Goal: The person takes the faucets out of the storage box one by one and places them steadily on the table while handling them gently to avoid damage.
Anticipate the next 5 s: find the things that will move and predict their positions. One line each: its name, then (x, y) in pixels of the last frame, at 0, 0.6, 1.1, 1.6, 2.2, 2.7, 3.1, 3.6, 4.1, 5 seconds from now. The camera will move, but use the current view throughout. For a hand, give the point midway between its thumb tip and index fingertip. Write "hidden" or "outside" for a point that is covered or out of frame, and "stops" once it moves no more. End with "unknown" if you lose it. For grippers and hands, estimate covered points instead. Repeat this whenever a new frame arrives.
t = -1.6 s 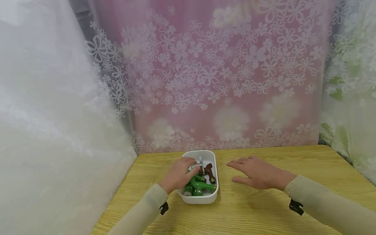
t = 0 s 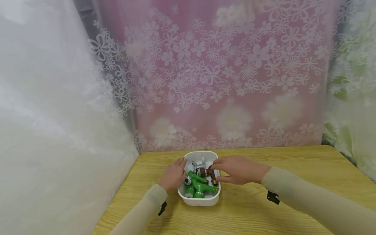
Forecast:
green faucet: (203, 189) (203, 189) (202, 190) (202, 190) (201, 189) (200, 186) (199, 185) (204, 177) (214, 170) (231, 164)
right hand: (217, 175) (205, 186) (201, 189) (201, 191) (201, 191) (201, 186) (200, 184) (205, 179) (214, 171) (233, 164)

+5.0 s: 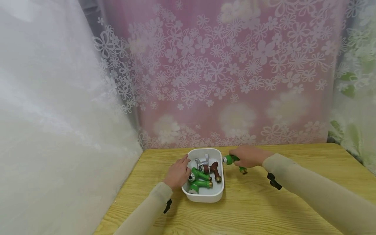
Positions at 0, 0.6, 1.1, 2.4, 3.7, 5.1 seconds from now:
green faucet: (234, 161) (235, 165) (233, 169) stops
right hand: (236, 162) (238, 166) (235, 168) (232, 165) (212, 165) (207, 170)

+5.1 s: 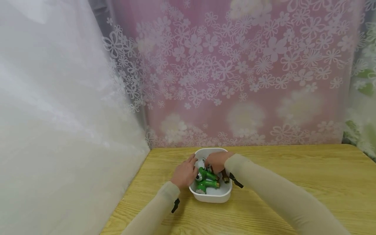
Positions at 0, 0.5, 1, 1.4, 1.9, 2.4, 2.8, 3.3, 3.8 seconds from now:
brown faucet: (221, 173) (222, 174) (222, 173) (219, 170) (218, 166) (224, 164) (233, 163) (247, 165) (257, 167)
right hand: (215, 170) (215, 170) (215, 170) (213, 166) (212, 164) (218, 161) (227, 162) (240, 162) (249, 164)

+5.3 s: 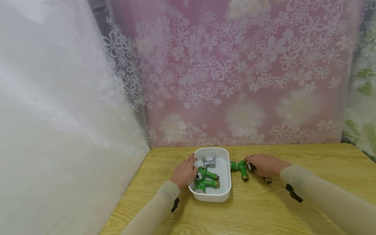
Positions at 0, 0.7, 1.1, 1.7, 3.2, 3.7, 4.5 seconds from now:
right hand: (252, 167) (255, 165) (254, 164) (254, 164) (221, 165) (212, 166) (206, 172)

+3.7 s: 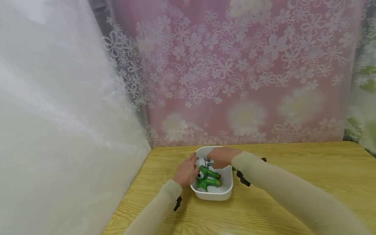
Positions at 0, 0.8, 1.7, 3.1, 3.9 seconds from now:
green faucet: (207, 172) (206, 174) (206, 175) (215, 165) (234, 162)
right hand: (214, 165) (208, 171) (208, 173) (215, 166) (232, 162)

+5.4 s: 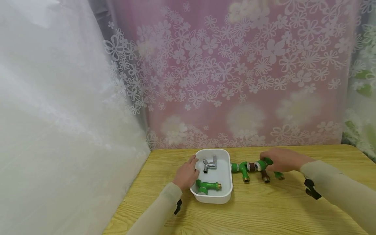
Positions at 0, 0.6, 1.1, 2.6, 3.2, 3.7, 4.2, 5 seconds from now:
green faucet: (269, 165) (278, 165) stops
right hand: (266, 166) (275, 168) (278, 168) (277, 166) (277, 165) (268, 162) (250, 161) (220, 159)

